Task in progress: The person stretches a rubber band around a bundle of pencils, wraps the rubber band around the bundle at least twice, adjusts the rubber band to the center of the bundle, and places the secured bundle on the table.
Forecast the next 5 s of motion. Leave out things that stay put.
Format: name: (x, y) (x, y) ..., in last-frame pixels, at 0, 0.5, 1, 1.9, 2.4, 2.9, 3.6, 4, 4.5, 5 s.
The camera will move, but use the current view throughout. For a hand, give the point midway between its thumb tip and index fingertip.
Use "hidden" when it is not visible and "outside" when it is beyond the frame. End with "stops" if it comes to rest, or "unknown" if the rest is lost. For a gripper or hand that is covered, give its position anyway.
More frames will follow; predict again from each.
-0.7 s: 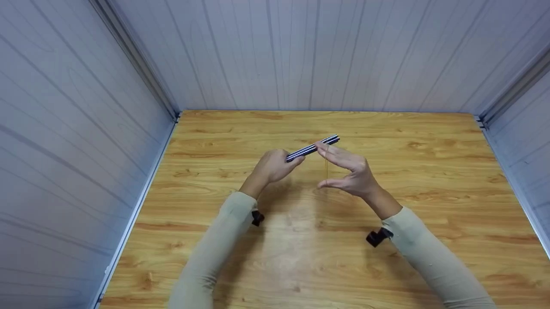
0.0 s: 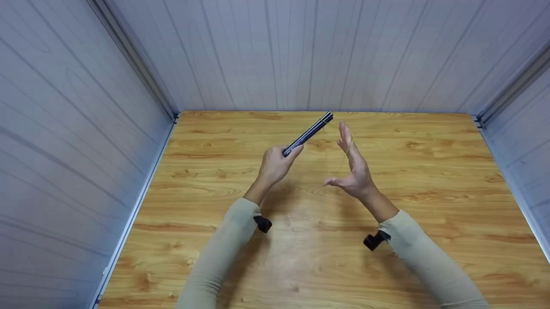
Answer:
bundle of purple pencils: (305, 136) (307, 139) (310, 151) (320, 164) (316, 170) (311, 165) (307, 150) (305, 140) (305, 134) (304, 134)
yellow rubber band: (338, 156) (346, 151) (343, 154) (341, 157) (338, 160) (331, 165) (327, 166) (331, 161) (337, 155) (348, 159)
left hand: (293, 153) (296, 151) (292, 158) (299, 166) (299, 172) (294, 170) (293, 159) (292, 152) stops
right hand: (335, 151) (343, 143) (340, 144) (327, 155) (324, 159) (318, 167) (315, 173) (320, 164) (339, 154) (348, 146)

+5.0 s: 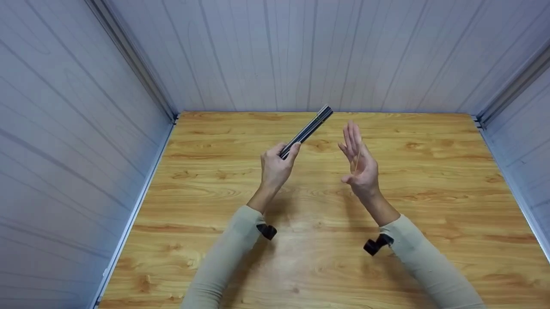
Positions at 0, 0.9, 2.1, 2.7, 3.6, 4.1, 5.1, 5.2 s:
bundle of purple pencils: (304, 135) (317, 161) (316, 162) (315, 163) (319, 165) (325, 167) (321, 172) (321, 173)
yellow rubber band: (348, 160) (345, 161) (331, 163) (331, 163) (329, 165) (327, 167) (326, 172) (326, 173)
left hand: (293, 149) (293, 165) (292, 164) (291, 165) (295, 168) (299, 171) stops
right hand: (348, 147) (338, 155) (335, 161) (337, 162) (328, 166) (327, 168) (320, 172) (320, 173)

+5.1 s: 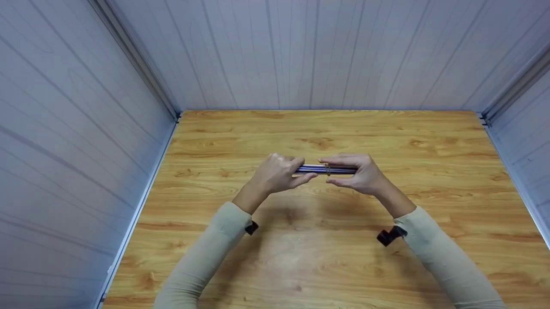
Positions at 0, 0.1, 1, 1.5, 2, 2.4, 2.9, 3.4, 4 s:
yellow rubber band: (328, 170) (328, 171) (330, 166) (329, 168) (327, 167) (329, 166) (327, 169) (319, 161) (322, 161)
left hand: (303, 172) (303, 173) (304, 165) (306, 164) (305, 166) (306, 166) (308, 166) (299, 159) (301, 160)
right hand: (322, 170) (322, 171) (329, 166) (327, 167) (328, 167) (327, 165) (324, 166) (333, 160) (334, 159)

